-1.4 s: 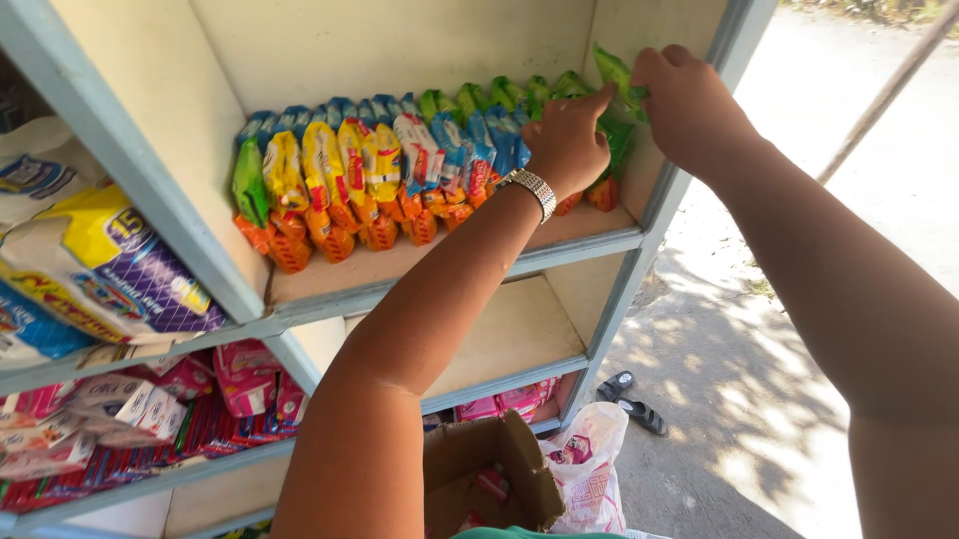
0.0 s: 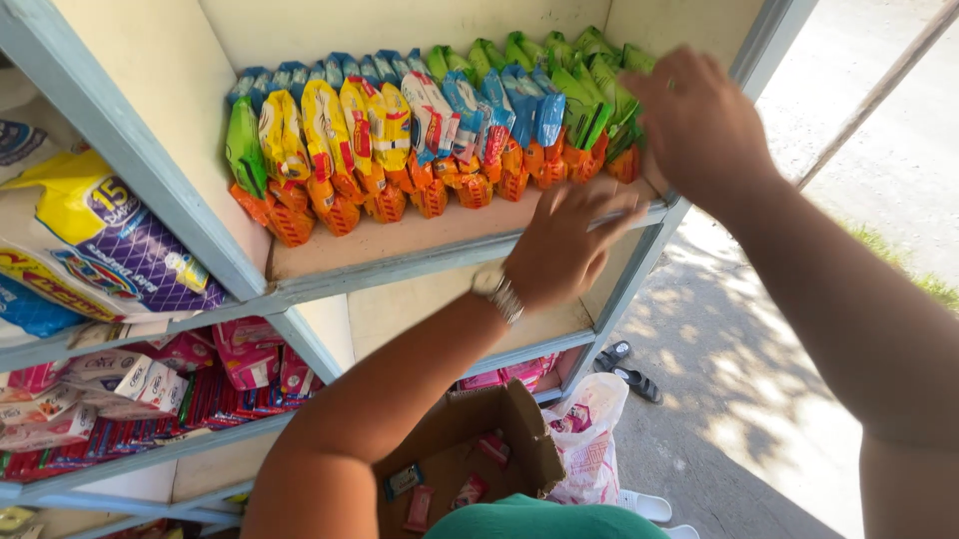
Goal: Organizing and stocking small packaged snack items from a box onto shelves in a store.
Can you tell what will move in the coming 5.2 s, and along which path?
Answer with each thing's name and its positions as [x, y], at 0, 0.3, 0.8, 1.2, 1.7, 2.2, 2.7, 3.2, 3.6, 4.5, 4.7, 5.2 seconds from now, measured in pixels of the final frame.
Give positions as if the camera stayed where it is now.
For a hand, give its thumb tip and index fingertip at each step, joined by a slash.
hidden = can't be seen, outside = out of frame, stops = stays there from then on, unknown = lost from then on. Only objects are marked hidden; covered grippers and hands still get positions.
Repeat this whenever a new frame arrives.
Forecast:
pink packet: [418, 508] [418, 508] [418, 508] [418, 508] [418, 508] [419, 496] [428, 512] [456, 532] [458, 532] [409, 474] [398, 450] [347, 380]
left hand: [605, 246]/[640, 207] [506, 384]/[530, 371] [410, 490]/[417, 468] [389, 521]/[396, 500] [391, 514]/[396, 504] [385, 511]/[385, 501] [386, 510]/[386, 501] [408, 533]/[412, 519] [418, 530]/[419, 528] [378, 481]/[372, 468] [360, 465]/[352, 445] [311, 454]/[280, 400]
right hand: [647, 111]/[629, 88] [550, 303]/[530, 285] [468, 454]/[455, 442] [471, 491]/[462, 480] [452, 488]/[444, 475] [406, 484]/[380, 482] [423, 504]/[405, 495] [438, 519]/[425, 516] [430, 509]/[429, 514] [398, 479]/[398, 466] [391, 468]/[393, 451] [340, 442]/[339, 411]

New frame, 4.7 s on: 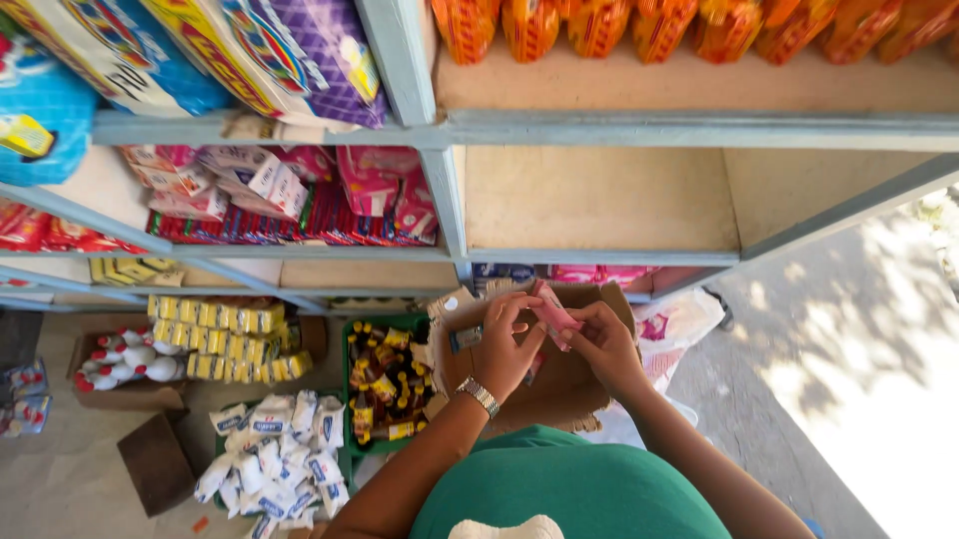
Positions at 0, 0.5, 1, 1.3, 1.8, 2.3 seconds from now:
pink packet: [553, 314] [610, 258] outside outside outside outside
left hand: [541, 323]/[536, 301] [599, 325]/[598, 259] [649, 110]/outside outside outside [554, 70]/outside
right hand: [566, 334]/[568, 318] [609, 316]/[624, 285] [643, 32]/outside outside outside outside

